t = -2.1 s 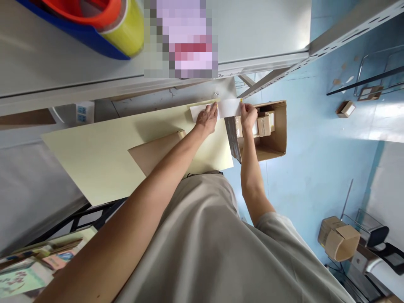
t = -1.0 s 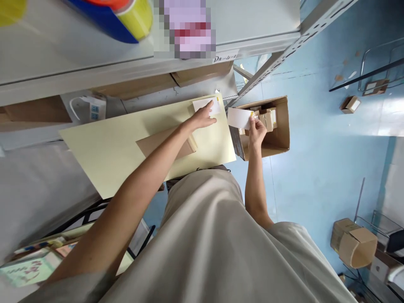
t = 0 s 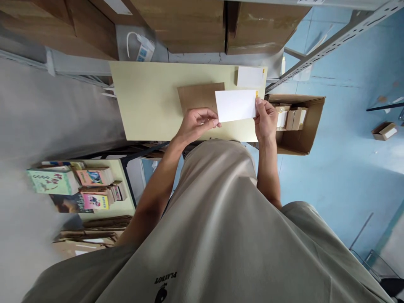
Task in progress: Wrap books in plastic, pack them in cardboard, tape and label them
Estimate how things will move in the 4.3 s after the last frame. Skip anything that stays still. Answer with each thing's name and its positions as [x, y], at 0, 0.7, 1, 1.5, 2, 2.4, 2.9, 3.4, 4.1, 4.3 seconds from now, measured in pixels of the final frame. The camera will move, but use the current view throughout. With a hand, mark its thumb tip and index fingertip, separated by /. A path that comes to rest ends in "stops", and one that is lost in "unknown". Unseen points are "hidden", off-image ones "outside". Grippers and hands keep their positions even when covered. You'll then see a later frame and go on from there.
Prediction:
white adhesive label: [237, 105] [228, 109] [213, 114] [212, 119] [209, 129] [190, 115] [169, 107] [173, 107] [203, 113] [207, 114]
left hand: [221, 122]/[216, 123] [220, 124]/[214, 126] [221, 126]/[216, 129] [218, 133]/[216, 135] [204, 132]/[203, 132] [178, 127]/[178, 127] unknown
right hand: [258, 94]/[250, 108] [244, 99]/[244, 110] [221, 122]/[225, 125] [213, 132]/[219, 133] [212, 130]/[216, 133] [199, 117]/[207, 124] [166, 104]/[180, 118] [175, 102]/[189, 115] [204, 104]/[210, 106] [205, 105]/[214, 105]

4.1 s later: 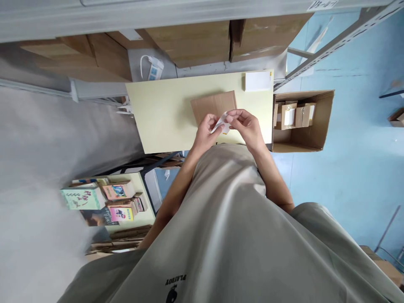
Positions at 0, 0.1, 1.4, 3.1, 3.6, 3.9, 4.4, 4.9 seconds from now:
white adhesive label: [221, 123] [224, 123] [218, 113] [216, 110] [215, 110] [215, 110] [213, 111] [210, 112]
left hand: [228, 124]/[217, 122] [226, 123]/[216, 122] [207, 108]/[202, 116] [205, 104]/[203, 111] [205, 105]/[203, 111] [204, 105]/[203, 111] [207, 104]/[204, 112] unknown
right hand: [225, 115]/[227, 116] [225, 116]/[230, 114] [227, 104]/[235, 111] [230, 110]/[230, 111] [222, 96]/[224, 100] [218, 112]/[222, 114] [211, 109]/[216, 112] [209, 105]/[209, 108]

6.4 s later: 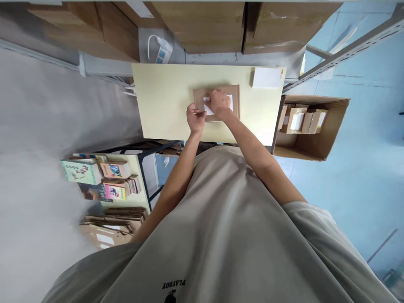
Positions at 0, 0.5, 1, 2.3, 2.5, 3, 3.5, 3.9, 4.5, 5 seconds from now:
white adhesive label: [217, 105] [221, 104] [222, 100] [322, 123] [337, 127] [337, 127] hidden hidden hidden hidden
small taped cardboard parcel: [217, 103] [217, 103] [220, 108] [301, 127] [308, 122] [286, 117] [286, 117] hidden hidden hidden
left hand: [207, 107]/[197, 101] [197, 117]/[194, 109] [201, 123]/[197, 113] [319, 121]/[322, 112] [335, 120]/[339, 111] [276, 140]/[276, 135] [223, 150]/[222, 143] [155, 192]/[155, 185] [123, 230]/[131, 219] [107, 235]/[114, 227]

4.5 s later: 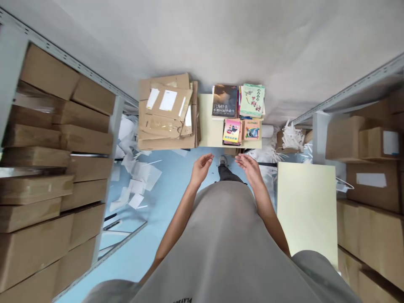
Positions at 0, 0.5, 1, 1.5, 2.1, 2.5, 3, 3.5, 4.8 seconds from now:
mint green illustrated book: [252, 101] [252, 101] [252, 101] [252, 101] [252, 101] [252, 101] [252, 101] [252, 103] [227, 98]
left hand: [213, 158]/[213, 155] [198, 129]/[198, 128] [187, 128]/[181, 119] [173, 119]/[171, 115] [150, 127]/[149, 124] [160, 116]/[157, 110] [216, 118]/[217, 117] [222, 122]/[223, 121] [214, 119]/[213, 117]
right hand: [241, 156]/[239, 156] [221, 118]/[222, 123] [206, 105]/[209, 113] [184, 116]/[188, 120] [178, 120]/[183, 120] [194, 114]/[199, 116] [243, 112]/[247, 115] [253, 116]/[261, 113] [255, 114]/[262, 114]

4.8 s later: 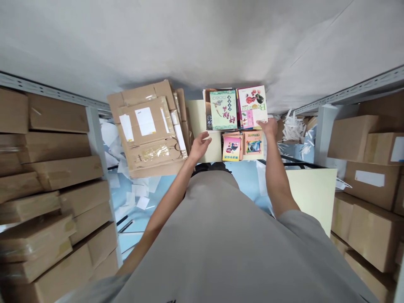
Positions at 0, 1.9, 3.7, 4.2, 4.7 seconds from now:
white and pink illustrated book: [253, 106] [220, 110] hidden hidden hidden
green and white checkered book: hidden [247, 109] [198, 117] [164, 116] [186, 144]
left hand: [212, 138]/[209, 133] [210, 142]/[210, 138] [188, 137]/[189, 126] unknown

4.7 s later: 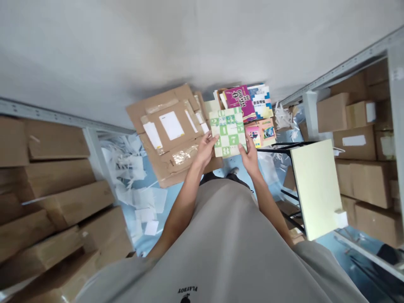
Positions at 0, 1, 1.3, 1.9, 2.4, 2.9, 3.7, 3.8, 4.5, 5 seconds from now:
green and white checkered book: [228, 132] [361, 200] [366, 193] [386, 185] [361, 189] [360, 199] [380, 181] [379, 178] [385, 177] [381, 179]
left hand: [220, 134]/[220, 131] [359, 195]/[342, 189] [365, 188]/[346, 182] [360, 189]/[368, 185] [361, 181]/[340, 179] [343, 202]/[340, 197] [379, 179]/[357, 174] [378, 176]/[357, 173] [380, 170]/[363, 163] [382, 176]/[362, 171]
right hand: [238, 144]/[241, 130] [357, 206]/[361, 204] [364, 200]/[365, 198] [385, 187]/[366, 186] [362, 195]/[344, 190] [358, 196]/[341, 192] [380, 190]/[363, 185] [377, 187]/[362, 185] [382, 181]/[370, 180] [383, 185]/[367, 182]

